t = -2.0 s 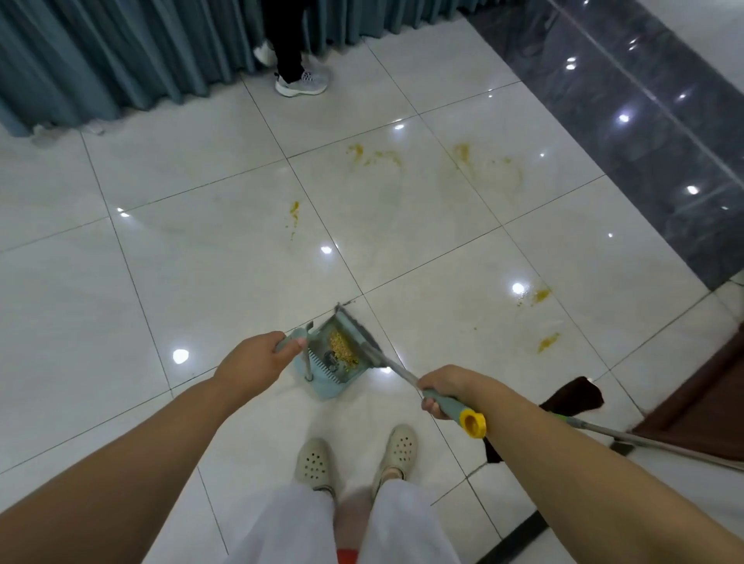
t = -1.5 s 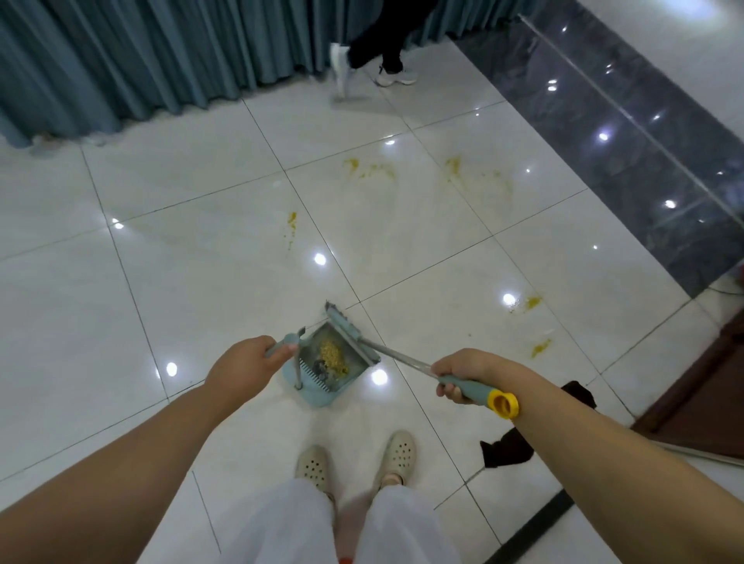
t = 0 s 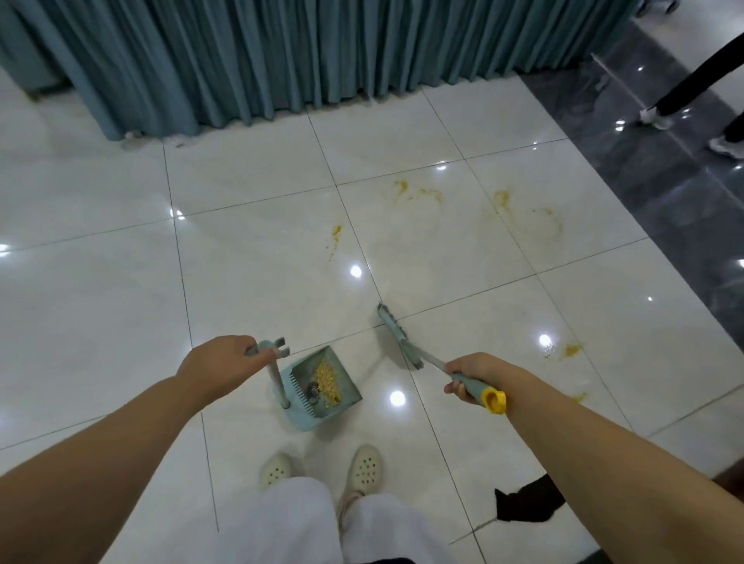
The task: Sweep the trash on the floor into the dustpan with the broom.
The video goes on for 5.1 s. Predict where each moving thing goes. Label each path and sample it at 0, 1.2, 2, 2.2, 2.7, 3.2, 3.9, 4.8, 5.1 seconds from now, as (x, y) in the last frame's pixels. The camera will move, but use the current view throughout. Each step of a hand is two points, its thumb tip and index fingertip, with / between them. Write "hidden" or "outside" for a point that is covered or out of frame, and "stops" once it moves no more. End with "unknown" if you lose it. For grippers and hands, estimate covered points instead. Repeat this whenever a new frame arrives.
teal broom with yellow handle tip: (435, 362) (305, 425) (302, 448) (317, 441) (289, 438) (198, 448) (158, 480) outside outside
teal long-handled dustpan: (314, 390) (212, 395) (222, 405) (223, 407) (198, 401) (101, 385) (50, 403) outside outside
pile of yellow food scraps: (327, 381) (220, 390) (237, 403) (238, 403) (211, 400) (109, 383) (62, 403) outside outside
left hand: (274, 345)/(240, 366) (214, 359)/(181, 375) (199, 376)/(172, 393) (188, 373)/(157, 388) (169, 362)/(136, 377) (119, 352)/(92, 363) (75, 356)/(44, 368) outside outside
right hand: (449, 370)/(451, 380) (325, 453)/(324, 466) (323, 467)/(323, 479) (342, 459)/(341, 472) (304, 460)/(304, 471) (202, 485)/(192, 499) (142, 507)/(146, 516) outside outside

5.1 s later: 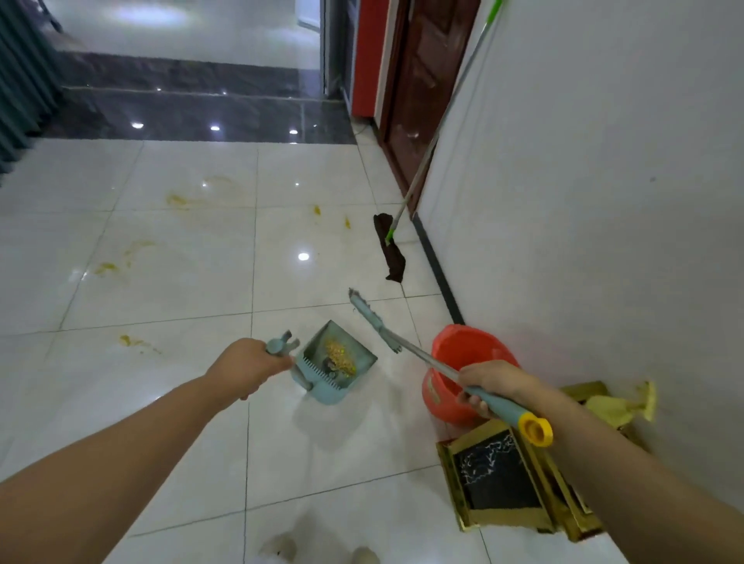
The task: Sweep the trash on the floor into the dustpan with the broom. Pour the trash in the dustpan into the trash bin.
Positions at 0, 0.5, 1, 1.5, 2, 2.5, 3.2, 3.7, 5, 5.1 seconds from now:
teal broom with yellow handle tip: (432, 363) (467, 369) (529, 413) (535, 445) (548, 459) (546, 462) (533, 438) (484, 377) (397, 260) (402, 256)
teal long-handled dustpan: (330, 364) (362, 320) (429, 320) (468, 345) (485, 355) (481, 355) (462, 357) (414, 320) (353, 278) (357, 275)
pile of yellow food scraps: (339, 357) (376, 317) (442, 326) (472, 366) hidden hidden hidden hidden (452, 392) (452, 392)
left hand: (295, 357)/(273, 373) (320, 322)/(283, 333) (383, 361)/(353, 344) (385, 401)/(389, 385) (380, 427)/(389, 423) (379, 401)/(387, 391) (384, 402)/(386, 388) (392, 334)/(359, 331) (367, 270)/(372, 295) (374, 269)/(380, 291)
right hand: (455, 384)/(453, 388) (480, 425)/(479, 405) (528, 487)/(533, 458) (536, 533)/(544, 500) (544, 545)/(549, 513) (549, 540)/(551, 514) (539, 513)/(544, 489) (492, 432)/(494, 427) (417, 255)/(414, 262) (416, 249)/(413, 259)

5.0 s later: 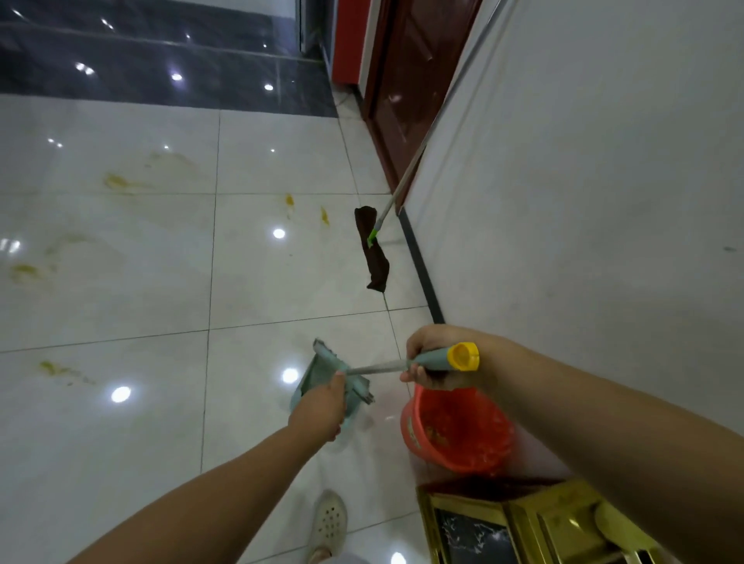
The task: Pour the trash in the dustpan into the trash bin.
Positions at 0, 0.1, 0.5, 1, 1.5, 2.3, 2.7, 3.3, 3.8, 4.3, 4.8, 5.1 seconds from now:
teal broom with yellow handle tip: (384, 367) (390, 359) (386, 346) (383, 333) (375, 312) (452, 213) (501, 196) (452, 252) (442, 363) (465, 488) (470, 493) (468, 481)
teal long-handled dustpan: (320, 381) (326, 376) (343, 366) (345, 341) (337, 323) (392, 233) (431, 233) (393, 275) (375, 366) (379, 442) (371, 500) (362, 452)
left hand: (340, 371)/(346, 407) (350, 365)/(358, 400) (367, 356)/(378, 390) (382, 347)/(372, 375) (382, 348)/(376, 359) (436, 249)/(435, 254) (474, 242)/(473, 247) (444, 300)/(438, 306) (433, 405)/(431, 413) (452, 489)/(452, 504) (472, 464)/(472, 483) (441, 380)/(445, 400)
right hand: (412, 362)/(407, 370) (412, 352)/(407, 363) (402, 335)/(406, 353) (388, 330)/(396, 341) (382, 305)/(388, 320) (466, 222)/(456, 197) (507, 195)/(507, 178) (461, 253)/(465, 234) (451, 369)/(455, 344) (475, 490)/(482, 465) (490, 501)/(510, 477) (431, 465)/(428, 458)

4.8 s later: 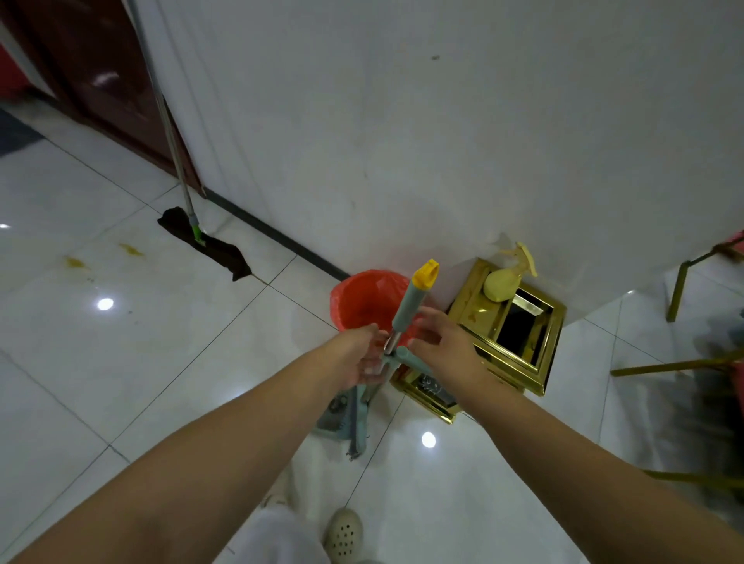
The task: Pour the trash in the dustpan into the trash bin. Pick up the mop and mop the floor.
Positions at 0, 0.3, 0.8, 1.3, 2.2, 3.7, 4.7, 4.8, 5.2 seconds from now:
teal broom with yellow handle tip: (389, 347) (385, 341) (228, 334) hidden hidden hidden hidden hidden hidden
teal long-handled dustpan: (338, 415) (339, 395) stops
mop with green grip and brown cloth: (157, 91) (157, 91) (157, 91) (157, 91) (162, 51) (97, 52) (153, 128) (164, 141) (189, 184)
left hand: (382, 329)/(393, 341) (319, 294)/(334, 305) (98, 207)/(109, 212) (43, 137)/(48, 134) (28, 36)/(33, 31) (67, 16)/(77, 17) (56, 98)/(65, 99) (68, 106)/(78, 108) (92, 128)/(105, 132)
right hand: (404, 340)/(406, 314) (355, 355)/(351, 352) (193, 222)/(189, 215) (154, 128)/(147, 125) outside outside (82, 49)/(83, 55) (100, 60)/(104, 65) (139, 112)/(150, 117)

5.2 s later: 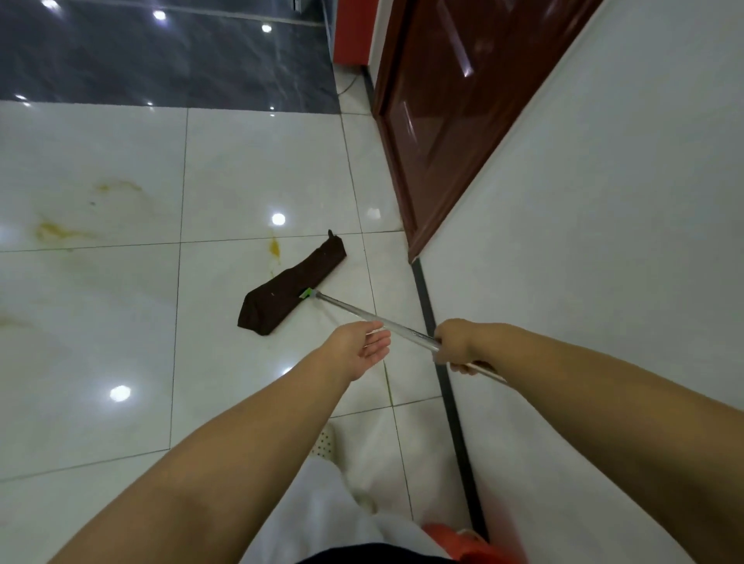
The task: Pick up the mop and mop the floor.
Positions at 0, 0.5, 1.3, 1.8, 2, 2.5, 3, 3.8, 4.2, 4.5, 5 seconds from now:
mop with green grip and brown cloth: (413, 336) (455, 440) (498, 555) (389, 443) (352, 366) (288, 253) (282, 261) outside outside outside (200, 513)
left hand: (378, 328)/(386, 328) (434, 412)/(440, 420) (446, 455)/(452, 469) (369, 391)/(373, 407) (343, 338)/(346, 349) (296, 263)/(294, 265) (295, 264)/(295, 272) (318, 473)/(324, 464) (303, 513)/(301, 536) (280, 500)/(271, 530) (258, 424)/(261, 439)
right hand: (441, 360)/(446, 356) (457, 450)/(452, 444) (479, 515)/(476, 517) (379, 434)/(383, 442) (345, 368)/(346, 373) (290, 283)/(285, 275) (288, 267)/(279, 267) (307, 538)/(317, 535) outside outside (226, 471)/(224, 481)

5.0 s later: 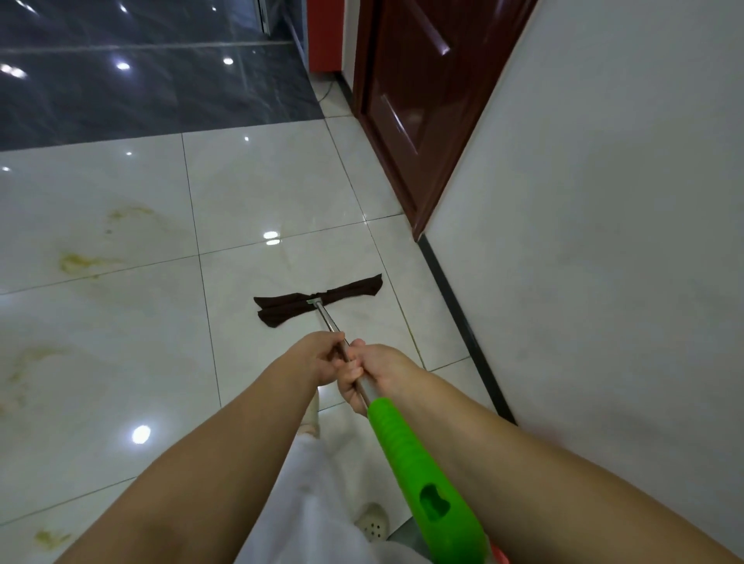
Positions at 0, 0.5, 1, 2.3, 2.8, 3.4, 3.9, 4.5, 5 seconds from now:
mop with green grip and brown cloth: (351, 355) (311, 224) (324, 172) (389, 121) (320, 72) (287, 30) outside outside outside
left hand: (347, 338)/(354, 347) (312, 221)/(319, 228) (322, 176)/(326, 177) (373, 128)/(376, 137) (308, 77)/(315, 86) (274, 50)/(280, 42) (272, 24)/(278, 13) (231, 21)/(235, 11) (174, 6)/outside
right hand: (343, 356)/(350, 352) (303, 218)/(308, 202) (318, 162)/(319, 146) (389, 100)/(393, 95) (319, 57)/(320, 47) (288, 21)/(290, 10) outside outside outside

